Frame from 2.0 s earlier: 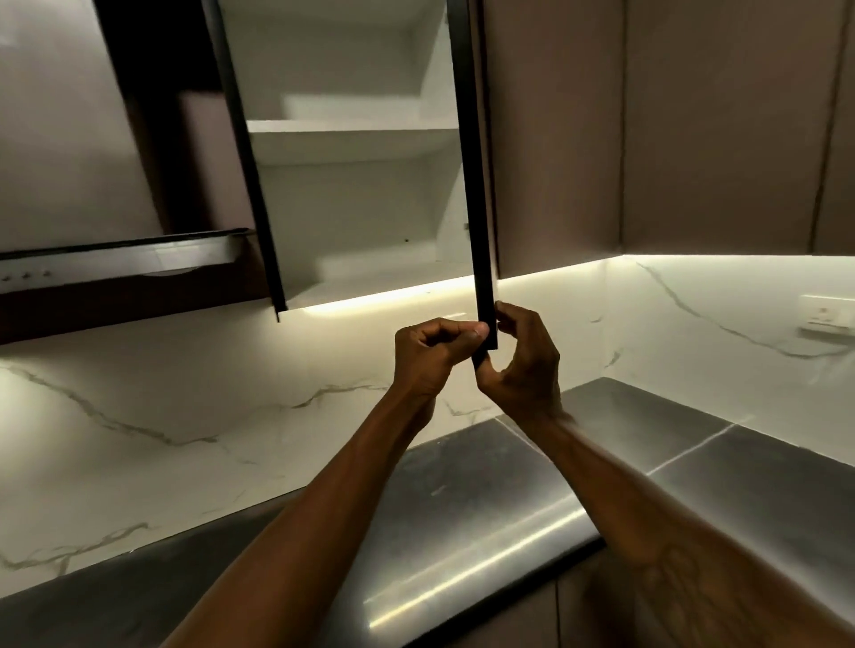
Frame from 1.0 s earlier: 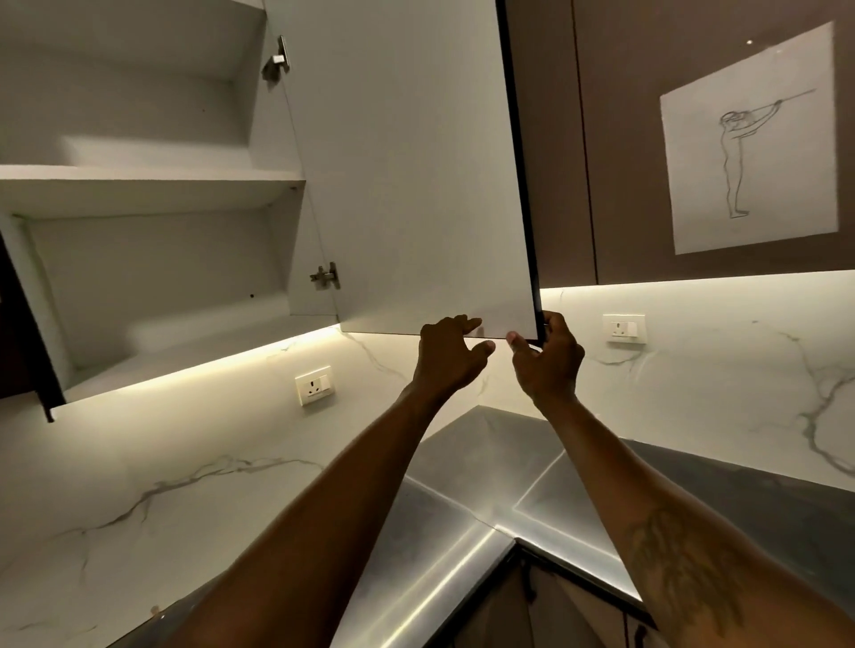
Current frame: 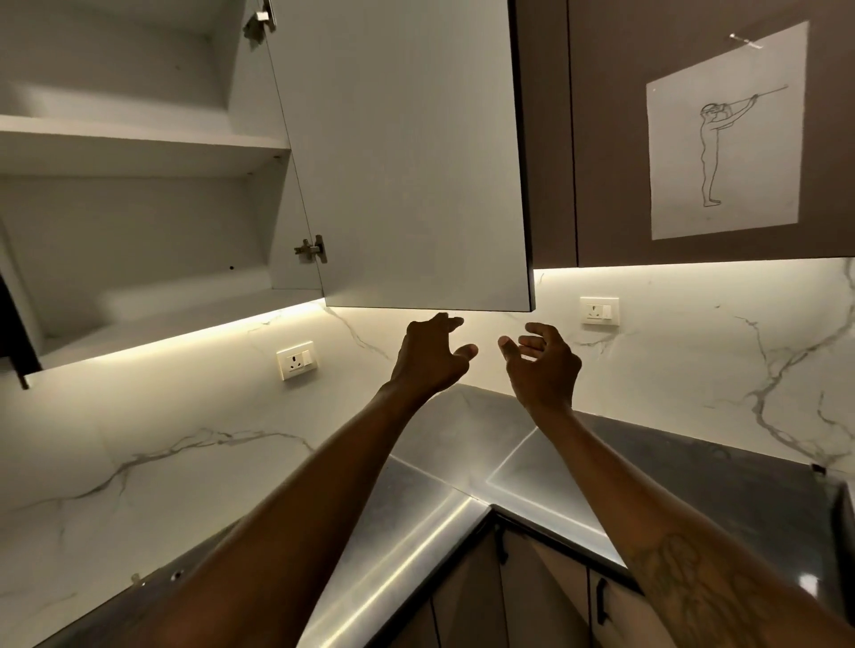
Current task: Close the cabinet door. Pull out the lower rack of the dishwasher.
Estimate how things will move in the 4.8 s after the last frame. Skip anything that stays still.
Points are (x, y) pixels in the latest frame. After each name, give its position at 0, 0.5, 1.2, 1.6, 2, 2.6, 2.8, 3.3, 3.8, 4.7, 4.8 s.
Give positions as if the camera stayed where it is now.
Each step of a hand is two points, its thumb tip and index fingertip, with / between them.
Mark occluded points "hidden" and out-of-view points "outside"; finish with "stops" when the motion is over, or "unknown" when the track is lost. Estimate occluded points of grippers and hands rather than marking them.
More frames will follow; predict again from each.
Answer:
left hand: (473, 349)/(456, 320) (465, 416)/(446, 378) outside outside outside outside outside outside outside outside outside
right hand: (503, 340)/(525, 329) (503, 404)/(523, 372) outside outside outside unknown

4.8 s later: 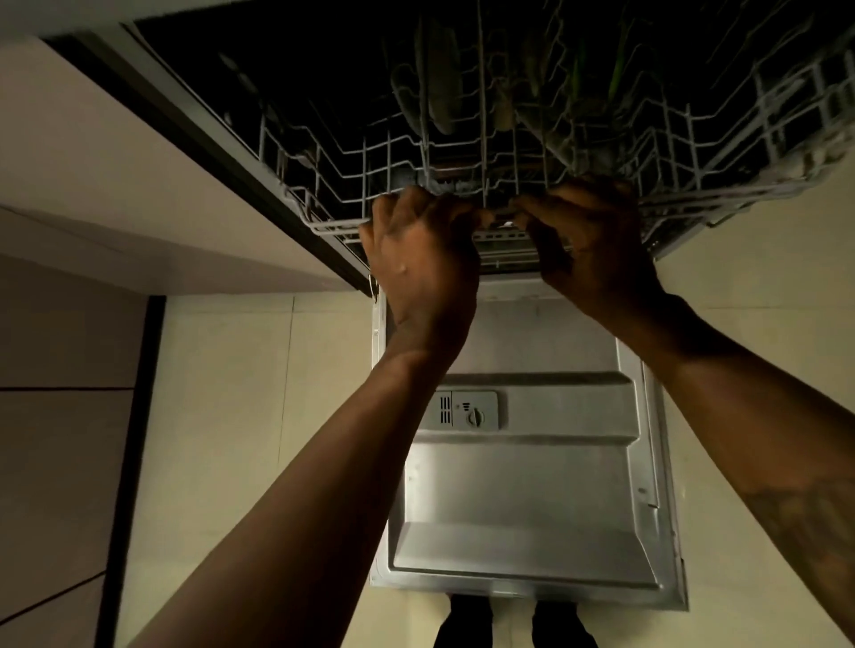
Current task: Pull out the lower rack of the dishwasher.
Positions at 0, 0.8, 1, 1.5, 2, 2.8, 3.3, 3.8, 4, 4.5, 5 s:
empty wire dishwasher rack: (537, 123) (529, 88) (529, 140) stops
wire dishwasher rack with plates: (508, 224) (508, 224) (508, 224) (511, 197) (508, 211) (510, 274) (515, 324) (519, 366) (519, 380) (516, 389) (516, 389)
wooden spoon: hidden hidden hidden (522, 213) (522, 213) (522, 213) (522, 213) (522, 213) (522, 213) (522, 213) (529, 415)
left hand: (475, 208)/(474, 200) (474, 189)/(462, 183) (488, 260)/(487, 255) (493, 239)/(492, 221) (492, 274)/(500, 269) (501, 413)/(500, 412) (512, 482)/(503, 484) (519, 533)/(502, 520) (522, 545)/(503, 533) (493, 471)/(491, 473) (500, 398)/(498, 384)
right hand: (529, 215)/(522, 192) (555, 137)/(550, 129) (557, 229)/(549, 225) (527, 242)/(519, 230) (523, 279)/(523, 272) (528, 423)/(524, 415) (536, 495)/(528, 490) (534, 546)/(529, 540) (533, 558)/(529, 551) (537, 486)/(534, 489) (526, 408)/(526, 400)

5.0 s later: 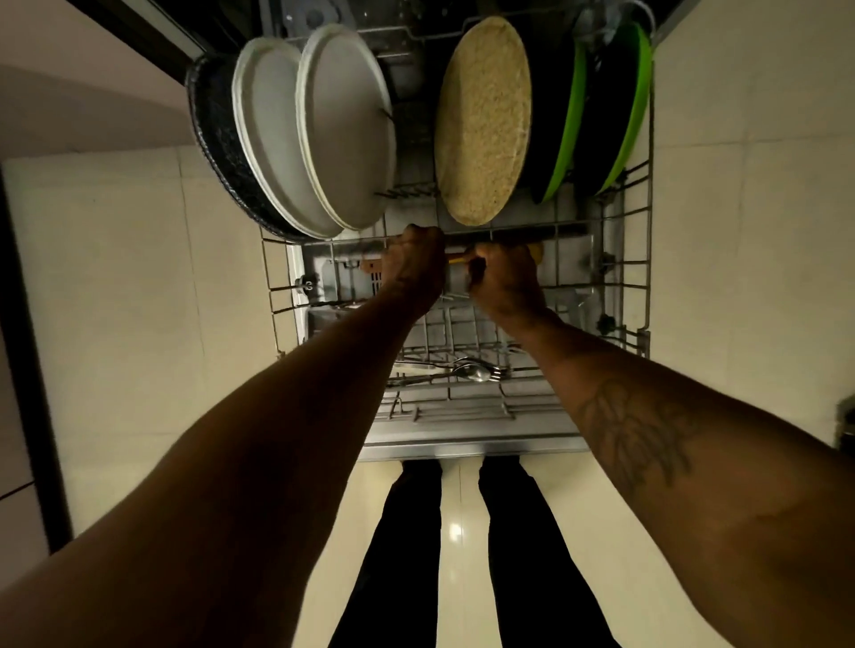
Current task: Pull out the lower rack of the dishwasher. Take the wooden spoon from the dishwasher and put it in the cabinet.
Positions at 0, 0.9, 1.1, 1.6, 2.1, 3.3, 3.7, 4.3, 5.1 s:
wooden spoon: (458, 258) (447, 258) (399, 292) hidden hidden hidden hidden hidden hidden
left hand: (437, 258)/(436, 241) (413, 282)/(412, 273) (392, 286)/(391, 281) unknown
right hand: (468, 265)/(469, 257) (492, 284)/(491, 277) (488, 276)/(488, 290) unknown

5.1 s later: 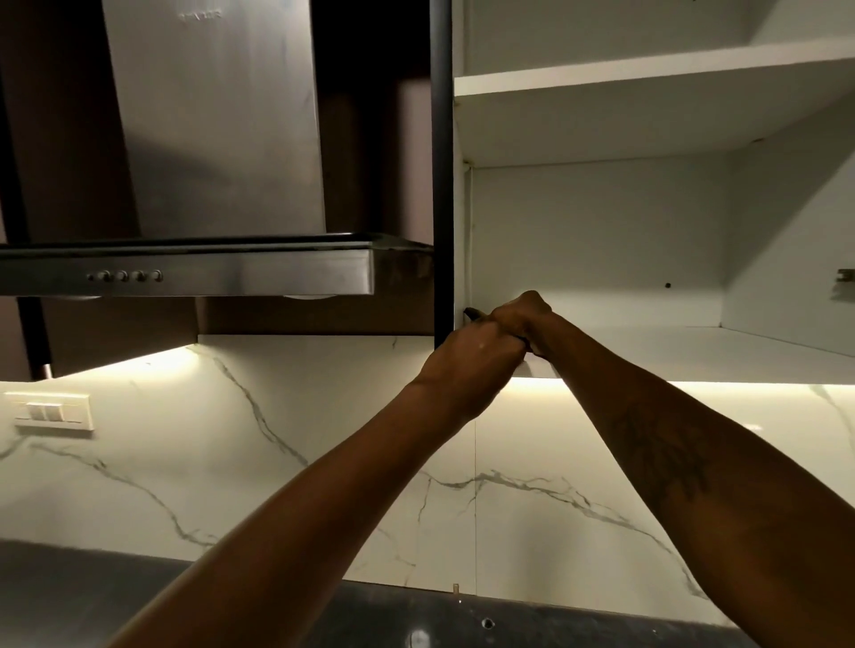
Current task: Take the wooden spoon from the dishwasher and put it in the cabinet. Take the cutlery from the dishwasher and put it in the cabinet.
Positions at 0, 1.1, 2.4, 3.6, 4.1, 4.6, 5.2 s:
left hand: (501, 354)/(514, 339) (494, 353)/(498, 347) (471, 627)/(485, 548) unknown
right hand: (479, 319)/(498, 322) (490, 326)/(502, 328) (529, 583)/(551, 556) unknown

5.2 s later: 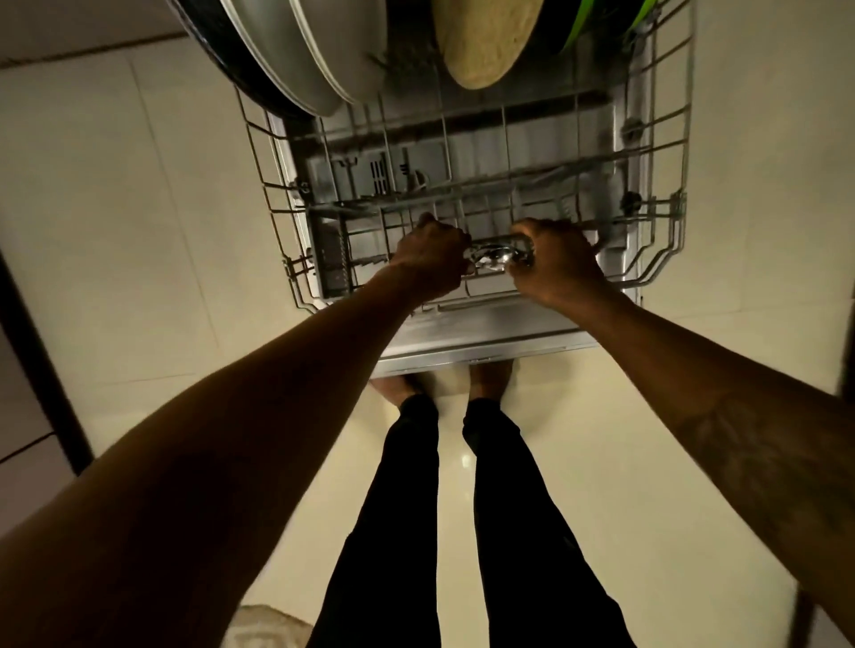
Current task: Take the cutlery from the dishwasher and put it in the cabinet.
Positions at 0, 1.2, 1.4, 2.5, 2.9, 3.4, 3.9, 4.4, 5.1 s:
bunch of steel cutlery: (478, 255) (475, 260) (476, 259) (420, 194) (260, 110) hidden hidden hidden hidden
right hand: (509, 267)/(512, 229) (478, 264)/(496, 251) (479, 263)/(500, 263) (465, 154)/(488, 113) unknown

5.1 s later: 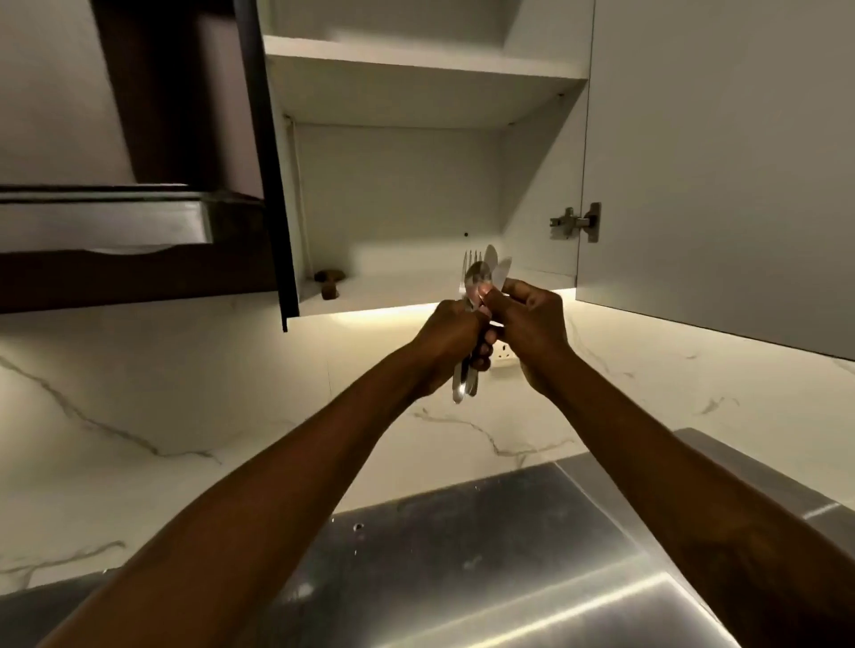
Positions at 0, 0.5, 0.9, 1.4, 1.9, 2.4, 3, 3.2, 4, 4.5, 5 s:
bunch of steel cutlery: (472, 321) (465, 252) (464, 242) (456, 249) (453, 248) (455, 248) (456, 249) (455, 248) (457, 247) (454, 249) (448, 250)
steel table knife: hidden hidden hidden (502, 239) (516, 257) (520, 263) (520, 270) hidden hidden hidden hidden
steel table knife: hidden hidden hidden hidden hidden hidden hidden hidden hidden (480, 242) (502, 247)
left hand: (485, 306)/(495, 323) (475, 233)/(485, 249) (468, 236)/(481, 239) (461, 248)/(469, 249) (459, 227)/(467, 250) (461, 227)/(468, 251) (459, 233)/(469, 253) (458, 232)/(468, 252) (461, 248)/(470, 251) (458, 245)/(474, 253) (454, 247)/(462, 252)
right hand: (483, 280)/(480, 299) (477, 234)/(472, 238) (473, 224)/(470, 231) (503, 228)/(492, 232) (505, 260)/(514, 259) (513, 263)/(520, 260) (518, 265)/(519, 259) (524, 270)/(515, 258) (485, 234)/(482, 240) (484, 233)/(480, 236) (497, 243)/(500, 246)

